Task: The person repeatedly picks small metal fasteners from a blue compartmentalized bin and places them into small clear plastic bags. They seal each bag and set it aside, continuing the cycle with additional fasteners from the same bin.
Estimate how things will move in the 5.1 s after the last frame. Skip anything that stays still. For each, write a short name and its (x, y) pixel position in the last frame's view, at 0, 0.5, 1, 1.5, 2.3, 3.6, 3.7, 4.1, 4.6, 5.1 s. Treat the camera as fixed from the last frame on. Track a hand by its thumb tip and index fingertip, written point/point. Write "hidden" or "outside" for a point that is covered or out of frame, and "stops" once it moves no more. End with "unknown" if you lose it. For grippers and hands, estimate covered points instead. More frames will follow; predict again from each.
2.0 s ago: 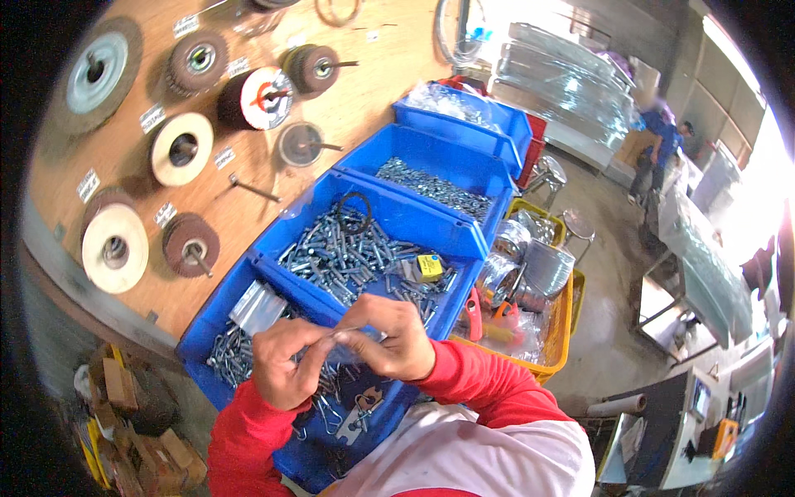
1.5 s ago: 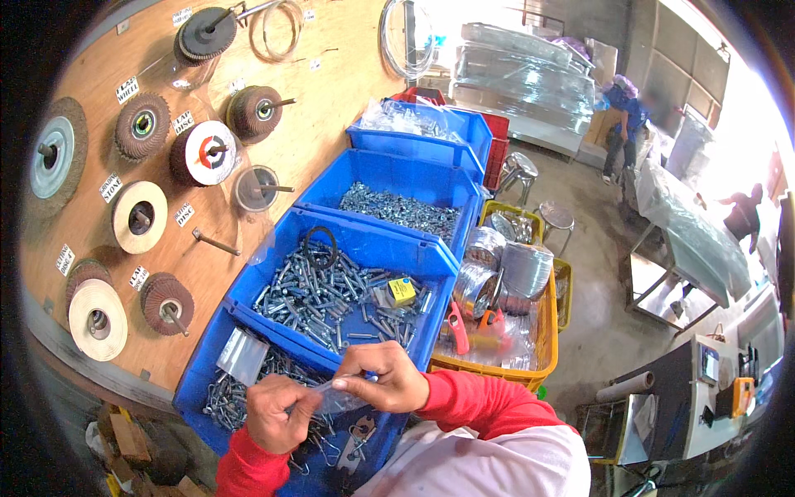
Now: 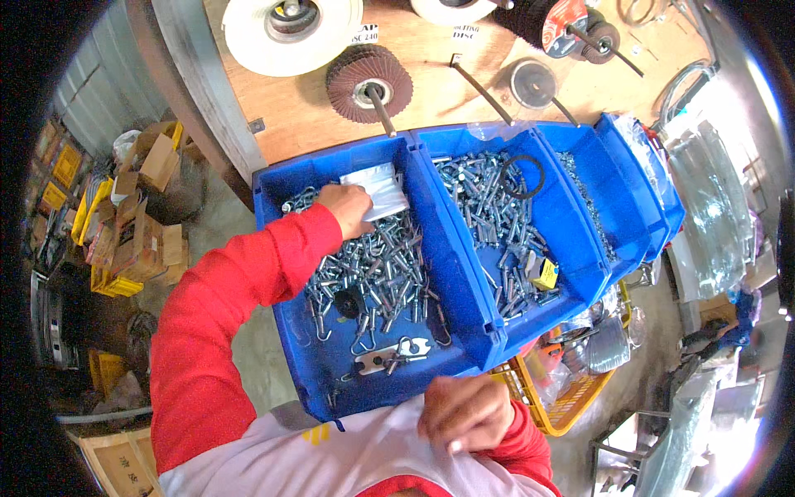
small clear zip bag: (373, 193) (402, 321) (450, 286) (483, 255) (495, 301) (503, 245) (502, 243) (484, 294) (389, 217) (395, 240)
left hand: (373, 221)/(364, 212) (428, 274)/(401, 286) (400, 267)/(419, 278) (434, 266)/(411, 263) (467, 321)/(452, 312) (481, 259)/(489, 245) (483, 257)/(499, 235) (445, 283)/(489, 275) (358, 223)/(387, 205) (360, 235)/(393, 222)
right hand: (449, 446)/(438, 442) (413, 315)/(450, 268) (492, 286)/(492, 284) (460, 324)/(477, 308) (474, 333)/(474, 335) (447, 255)/(497, 238) (456, 260)/(508, 245) (463, 318)/(504, 297) (425, 349)/(433, 337) (434, 325)/(438, 315)

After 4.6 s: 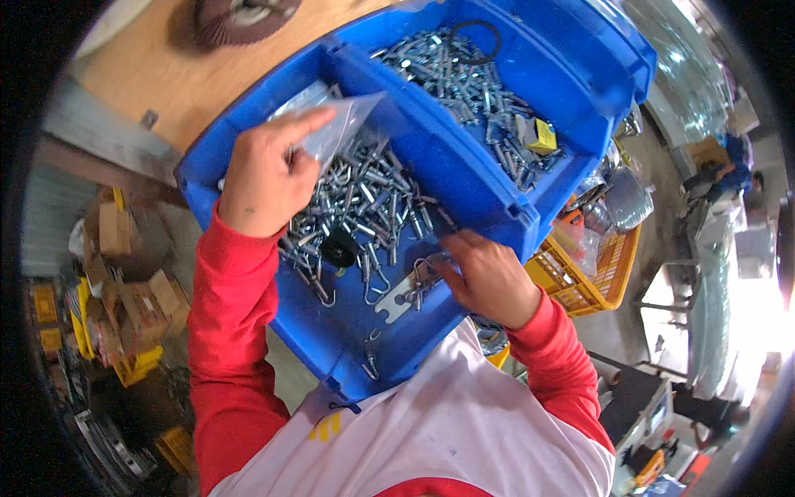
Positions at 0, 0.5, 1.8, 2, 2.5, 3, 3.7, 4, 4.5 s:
small clear zip bag: (337, 130) (355, 154) (321, 123) (332, 121) (334, 128) (336, 135) (315, 150) hidden hidden
bunch of metal hook fasteners: hidden hidden hidden hidden hidden (458, 240) (444, 229) (434, 221) (364, 227)
left hand: (302, 155)/(328, 119) (312, 168)/(344, 135) (294, 158)/(308, 133) (298, 160)/(316, 126) (291, 141)/(295, 117) (288, 168)/(312, 137) (289, 176)/(285, 152) (375, 239)/(382, 213) (400, 253)/(405, 234)
right hand: (445, 266)/(448, 247) (443, 234)/(443, 221) (387, 221)/(394, 210) (395, 225)/(404, 207) (391, 216)/(394, 192) (450, 256)/(443, 250) (388, 275)/(392, 262) (437, 263)/(429, 237) (360, 259)/(362, 231)

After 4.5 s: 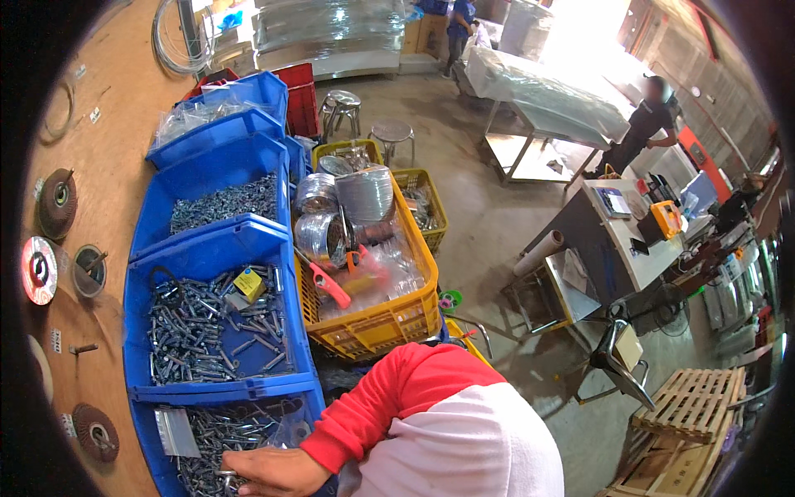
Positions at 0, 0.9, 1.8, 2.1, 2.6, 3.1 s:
bunch of metal hook fasteners: (229, 476) (261, 455) (266, 438) (258, 438) stops
left hand: (271, 453)/(265, 440) (284, 465)/(272, 448) (290, 465)/(279, 451) (282, 462)/(275, 454) (274, 467)/(267, 457) (250, 462)/(248, 438)
right hand: (242, 491)/(233, 476) (278, 477)/(253, 461) (280, 439)/(270, 441) (276, 439)/(260, 448) (276, 436)/(253, 434) (247, 351)/(234, 345)

